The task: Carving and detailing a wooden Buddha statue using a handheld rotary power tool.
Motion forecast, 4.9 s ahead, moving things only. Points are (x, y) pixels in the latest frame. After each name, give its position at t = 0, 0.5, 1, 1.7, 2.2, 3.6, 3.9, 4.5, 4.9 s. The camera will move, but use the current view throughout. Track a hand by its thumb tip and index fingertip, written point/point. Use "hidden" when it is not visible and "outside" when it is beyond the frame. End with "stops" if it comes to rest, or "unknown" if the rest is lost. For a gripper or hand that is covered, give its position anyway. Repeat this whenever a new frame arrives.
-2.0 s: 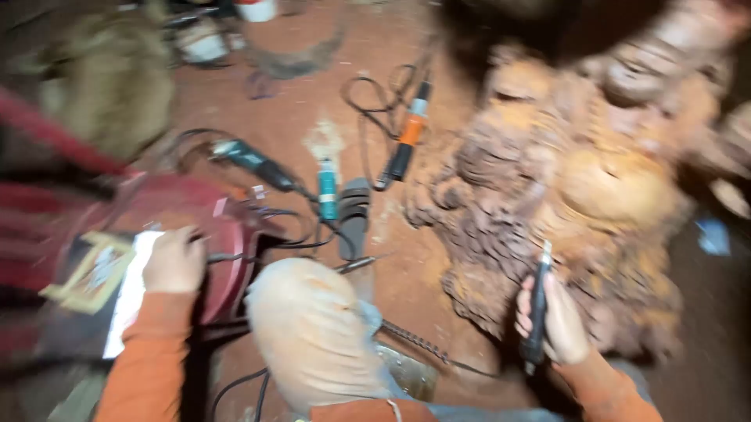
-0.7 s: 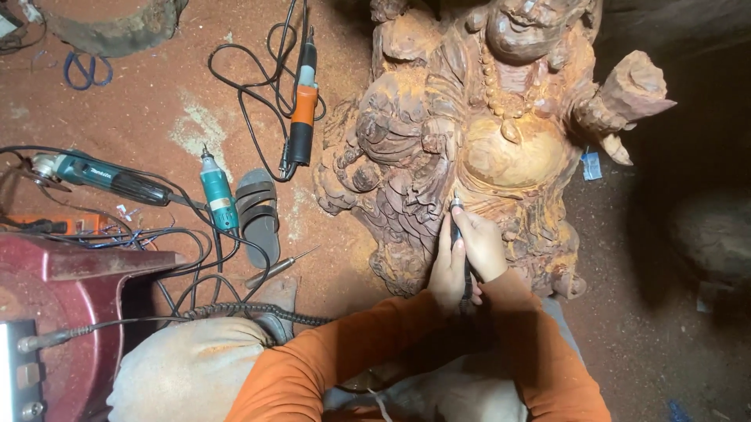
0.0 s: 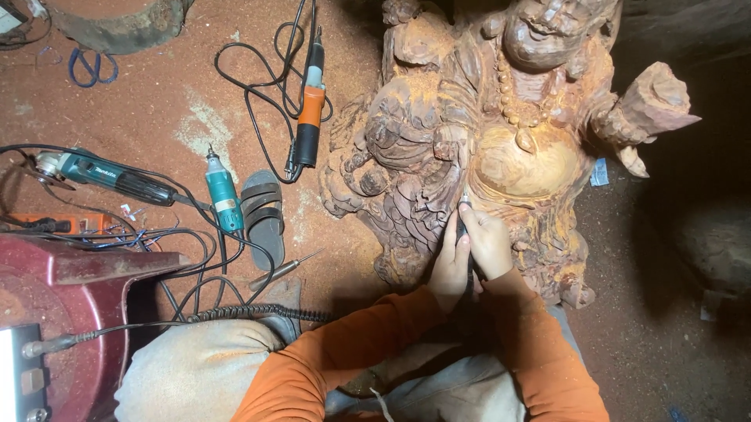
black pen-style rotary carving tool: (466, 244) (469, 240) (469, 247) (472, 246) (468, 252) (460, 261) (459, 264) (456, 261) (452, 258)
left hand: (469, 235)/(458, 208) (472, 224)/(462, 196) (476, 228)/(462, 204) (472, 237)/(462, 213) (473, 234)/(459, 210) (467, 252)/(453, 225) (468, 251)/(453, 223) (467, 254)/(452, 228) (464, 258)/(455, 230)
right hand: (465, 206)/(459, 230) (469, 203)/(464, 230) (467, 211)/(465, 236) (469, 211)/(467, 235) (461, 215)/(458, 238) (452, 231)/(455, 254) (451, 235)/(455, 258) (453, 228)/(454, 251) (451, 231)/(449, 248)

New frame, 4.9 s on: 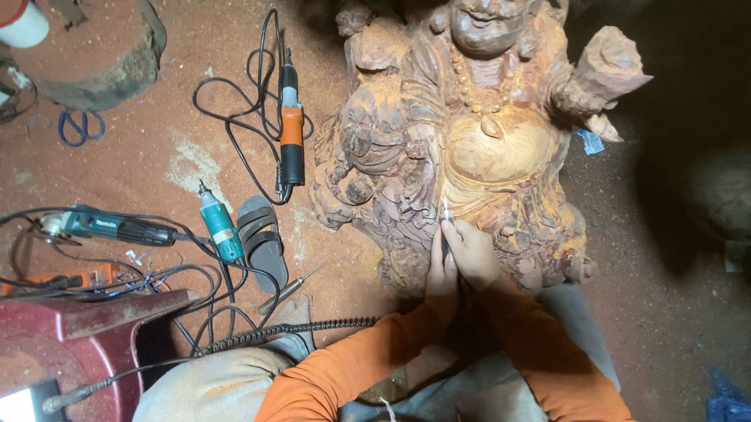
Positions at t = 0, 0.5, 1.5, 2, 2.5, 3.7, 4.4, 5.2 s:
black pen-style rotary carving tool: (447, 252) (441, 248) (442, 231) (442, 226) (442, 233) (434, 234) (427, 236) (394, 221)
left hand: (459, 250)/(446, 224) (446, 245)/(436, 219) (440, 242)/(433, 217) (441, 242)/(432, 215) (443, 245)/(433, 217) (428, 234)/(417, 210) (424, 238)/(413, 216) (400, 233)/(398, 195)
right hand: (440, 225)/(443, 242) (439, 222)/(441, 233) (434, 220)/(441, 223) (437, 220)/(441, 225) (434, 222)/(444, 227) (419, 210)/(427, 220) (414, 213)/(423, 225) (398, 202)/(395, 209)

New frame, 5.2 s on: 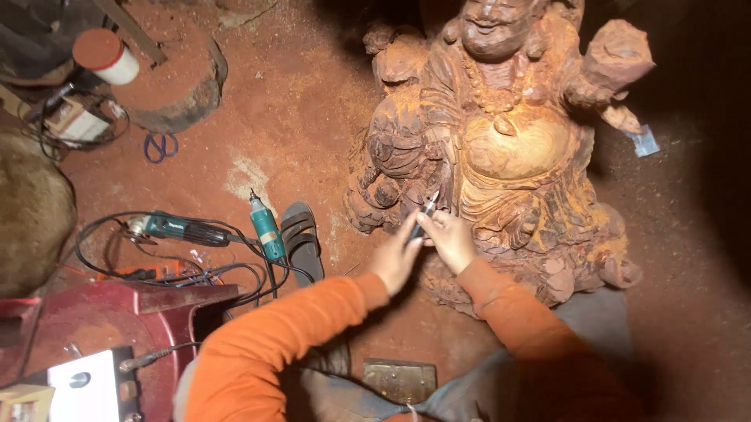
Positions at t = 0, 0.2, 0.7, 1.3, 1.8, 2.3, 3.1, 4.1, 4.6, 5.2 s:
black pen-style rotary carving tool: (418, 230) (415, 219) (436, 211) (469, 228) (464, 221) (463, 221) (463, 226) (464, 228) (468, 231) (459, 224)
left hand: (422, 239)/(420, 205) (415, 233)/(418, 199) (439, 219)/(440, 192) (475, 232)/(462, 203) (470, 226)/(454, 197) (466, 228)/(454, 199) (466, 236)/(454, 208) (466, 236)/(459, 208) (471, 238)/(469, 210) (466, 233)/(464, 201)
right hand: (422, 213)/(421, 220) (419, 206)/(416, 212) (443, 191)/(436, 206) (468, 196)/(465, 212) (466, 188)/(460, 207) (463, 190)/(458, 210) (465, 198)/(460, 219) (471, 201)/(461, 213) (479, 207)/(469, 216) (469, 205)/(459, 211)

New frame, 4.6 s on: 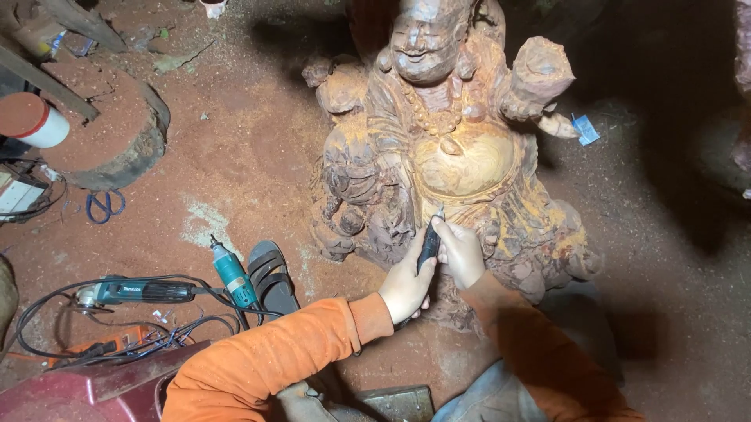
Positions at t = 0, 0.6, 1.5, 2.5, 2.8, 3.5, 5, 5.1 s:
black pen-style rotary carving tool: (428, 249) (418, 243) (425, 249) (424, 267) (431, 260) (431, 261) (427, 256) (428, 256)
left hand: (429, 260)/(424, 229) (423, 255)/(417, 222) (429, 264)/(431, 228) (426, 283)/(420, 246) (433, 277)/(430, 239) (433, 277)/(431, 237) (427, 271)/(429, 235) (426, 271)/(429, 235)
right hand: (438, 221)/(430, 230) (427, 221)/(420, 226) (440, 225)/(430, 239) (427, 246)/(427, 259) (436, 237)/(433, 253) stops

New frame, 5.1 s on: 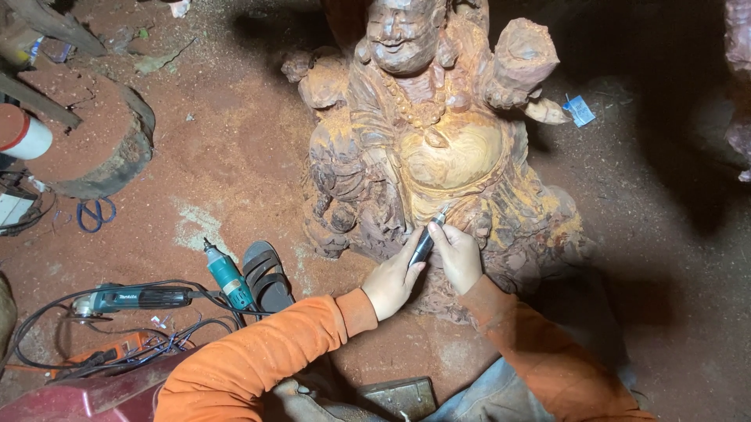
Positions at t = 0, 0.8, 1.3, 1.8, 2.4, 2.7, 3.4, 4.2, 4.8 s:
black pen-style rotary carving tool: (422, 247) (420, 256) (411, 255) (409, 259) (428, 270) (421, 286) (410, 251) (419, 228) (411, 245)
left hand: (421, 263)/(422, 226) (423, 271)/(416, 234) (412, 270)/(405, 235) (409, 273)/(401, 239) (431, 286)/(426, 247) (420, 308)/(417, 264) (415, 263)/(423, 228) (423, 238)/(435, 213) (412, 254)/(424, 225)
right hand: (428, 226)/(427, 249) (421, 231)/(422, 252) (411, 234)/(413, 254) (409, 240)/(412, 257) (430, 249)/(432, 265) (427, 268)/(424, 280) (430, 228)/(416, 234) (444, 211)/(424, 209) (433, 223)/(416, 227)

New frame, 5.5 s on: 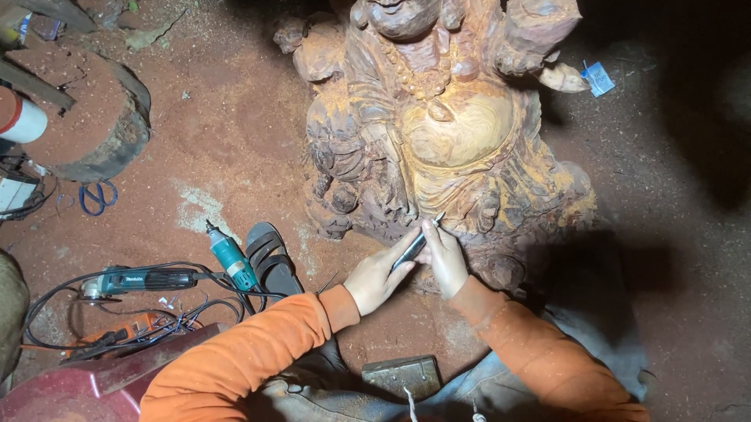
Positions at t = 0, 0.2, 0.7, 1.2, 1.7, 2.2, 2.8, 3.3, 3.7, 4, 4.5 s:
black pen-style rotary carving tool: (412, 249) (414, 238) (415, 234) (409, 241) (416, 233) (417, 232) (425, 223) (418, 232) (412, 243) stops
left hand: (410, 264)/(419, 227) (414, 250)/(424, 217) (415, 247)/(425, 215) (407, 255)/(417, 224) (416, 244)/(426, 211) (416, 244)/(427, 211) (423, 233)/(434, 202) (414, 245)/(425, 213) (409, 256)/(418, 224) (416, 250)/(426, 217) (412, 251)/(422, 218)
right hand: (427, 221)/(413, 230) (433, 209)/(418, 219) (435, 208)/(420, 217) (427, 213)/(413, 225) (437, 206)/(422, 214) (433, 203)/(419, 215) (442, 191)/(428, 211) (434, 205)/(418, 218) (430, 213)/(414, 225) stops

